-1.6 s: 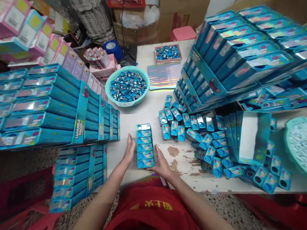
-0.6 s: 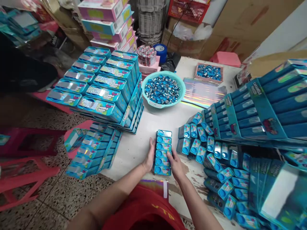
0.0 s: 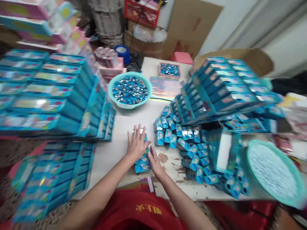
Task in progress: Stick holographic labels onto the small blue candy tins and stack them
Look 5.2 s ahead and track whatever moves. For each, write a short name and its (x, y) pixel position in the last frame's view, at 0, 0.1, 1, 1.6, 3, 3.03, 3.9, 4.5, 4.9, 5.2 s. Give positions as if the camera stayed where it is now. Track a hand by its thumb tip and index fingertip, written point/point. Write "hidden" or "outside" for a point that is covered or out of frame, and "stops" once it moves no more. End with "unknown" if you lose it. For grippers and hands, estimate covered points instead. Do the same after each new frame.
display tray filled with six blue tins: (142, 157) (141, 148) (142, 148) hidden hidden hidden hidden hidden hidden hidden
blue cardboard tray with white inside: (226, 151) (226, 151) (256, 155) (145, 153) (146, 158) (146, 159) (143, 162) (145, 159) stops
bunch of three blue candy tins: (166, 138) (166, 138) (166, 138) (166, 138) (168, 146) (168, 147) (140, 142) (143, 141) (146, 140) (146, 140)
left hand: (150, 142)/(147, 129) (153, 148)/(149, 133) (153, 150)/(150, 137) (136, 138)/(132, 129) (136, 138)/(142, 128) (136, 137)/(142, 128) (134, 162)/(133, 152) (145, 153)/(147, 130) (149, 134)/(145, 115) (163, 118)/(160, 108)
right hand: (148, 153)/(149, 146) (159, 154)/(158, 147) (253, 163)/(259, 165) (171, 155)/(168, 144) (166, 151)/(165, 139) (166, 151)/(165, 139) (139, 151)/(133, 138) (142, 153)/(145, 129) (161, 135)/(166, 124) (172, 127)/(175, 125)

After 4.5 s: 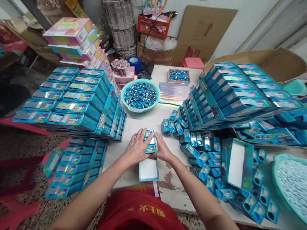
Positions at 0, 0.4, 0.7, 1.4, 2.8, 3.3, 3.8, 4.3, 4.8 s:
pair of blue candy tins: (168, 127) (168, 127) (168, 125) (169, 129) (152, 160) stops
single blue candy tin: (178, 129) (178, 129) (180, 127) (179, 155) (181, 156) (181, 156) (181, 156) (177, 190) (151, 180)
left hand: (151, 154)/(153, 132) (155, 136)/(152, 118) (170, 122)/(168, 112) (178, 130)/(169, 118) (152, 168)/(157, 151) (154, 170)/(158, 156) (154, 172)/(161, 156) (137, 170)/(137, 157) (136, 179)/(134, 161)
right hand: (148, 154)/(152, 131) (168, 138)/(173, 127) (180, 131)/(183, 129) (179, 157)/(181, 158) (159, 173)/(160, 161) (159, 173)/(157, 162) (183, 164)/(174, 152) (177, 197)/(176, 184) (154, 183)/(150, 174)

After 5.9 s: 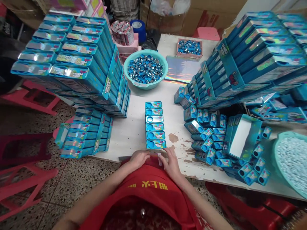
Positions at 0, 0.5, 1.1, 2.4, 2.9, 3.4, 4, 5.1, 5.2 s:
holographic label: hidden hidden hidden hidden hidden hidden hidden (148, 133) (147, 123)
left hand: (149, 156)/(149, 158) (154, 151)/(154, 152) (152, 152)/(153, 152) (143, 106)/(142, 104) (144, 106)/(143, 103) (142, 112)/(143, 109) (153, 151)/(152, 153) (149, 134)/(149, 137) (147, 124)/(146, 128)
right hand: (161, 155)/(161, 151) (163, 153)/(161, 148) (160, 160)/(158, 156) (152, 103)/(154, 106) (152, 103)/(155, 103) (158, 101)/(160, 100) (157, 157)/(154, 150) (153, 131)/(155, 131) (152, 120)/(154, 122)

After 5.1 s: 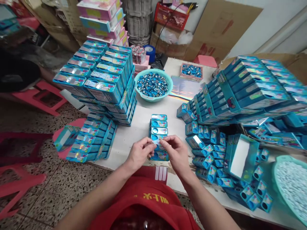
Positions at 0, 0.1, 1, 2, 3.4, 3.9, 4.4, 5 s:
holographic label: (156, 142) (156, 133) (157, 122) stops
left hand: (157, 144)/(156, 146) (155, 134)/(154, 137) (153, 123)/(152, 122) (149, 162)/(149, 166) (152, 131)/(153, 129) (152, 128)/(151, 126) (146, 135)/(143, 134) (145, 162)/(145, 166)
right hand: (162, 140)/(163, 141) (161, 131)/(161, 132) (161, 122)/(165, 121) (155, 170)/(151, 162) (161, 130)/(162, 131) (162, 128)/(167, 126) (174, 131)/(176, 131) (151, 171)/(147, 164)

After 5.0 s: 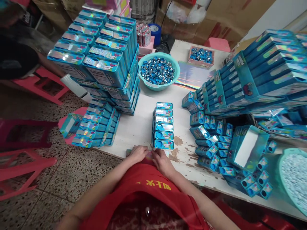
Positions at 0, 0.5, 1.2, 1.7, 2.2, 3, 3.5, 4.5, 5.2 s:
holographic label: hidden (153, 154) (160, 127) (161, 126) stops
holographic label: hidden hidden hidden hidden hidden (147, 156) (158, 142) (163, 136) (163, 136)
left hand: (148, 150)/(147, 153) (147, 146)/(147, 149) (154, 124)/(157, 121) (154, 123)/(154, 121) (146, 152)/(145, 155) (145, 147)/(146, 150) (154, 144)/(155, 145) (146, 145)/(145, 144) (142, 148)/(143, 150)
right hand: (154, 158)/(150, 151) (154, 160)/(155, 162) (165, 124)/(166, 126) (166, 124)/(172, 120) (163, 155)/(161, 153) (149, 157)/(149, 160) (164, 141)/(164, 143) (180, 144)/(178, 141) (147, 159)/(146, 158)

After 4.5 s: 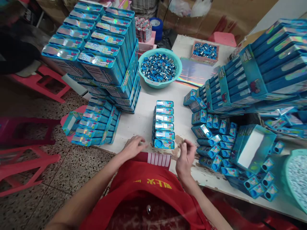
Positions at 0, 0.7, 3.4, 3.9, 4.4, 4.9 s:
blue cardboard tray with white inside: (163, 127) (163, 127) (80, 145) (76, 125) (76, 122) (76, 122)
bunch of three blue candy tins: (165, 111) (165, 111) (93, 115) (81, 101) (78, 100) (78, 100)
pair of blue candy tins: (165, 130) (165, 130) (81, 146) (71, 125) (65, 125) (65, 125)
single blue candy tin: (164, 144) (164, 144) (72, 172) (63, 142) (56, 143) (56, 143)
holographic label: (165, 103) (165, 103) (96, 103) (83, 91) (81, 90) (81, 90)
holographic label: (164, 111) (164, 111) (92, 114) (79, 99) stops
holographic label: (164, 118) (164, 118) (88, 127) (75, 109) (72, 108) (72, 108)
holographic label: (164, 126) (164, 126) (83, 140) (70, 120) (66, 119) (66, 119)
holographic label: (164, 135) (164, 135) (76, 155) (65, 130) (61, 130) (61, 130)
holographic label: hidden (147, 153) (74, 170) (62, 142) (55, 142) (55, 142)
left hand: (146, 144)/(146, 143) (143, 147)/(144, 149) (58, 139)/(73, 122) (54, 112)/(76, 114) unknown
right hand: (181, 144)/(180, 141) (148, 158)/(146, 157) unknown

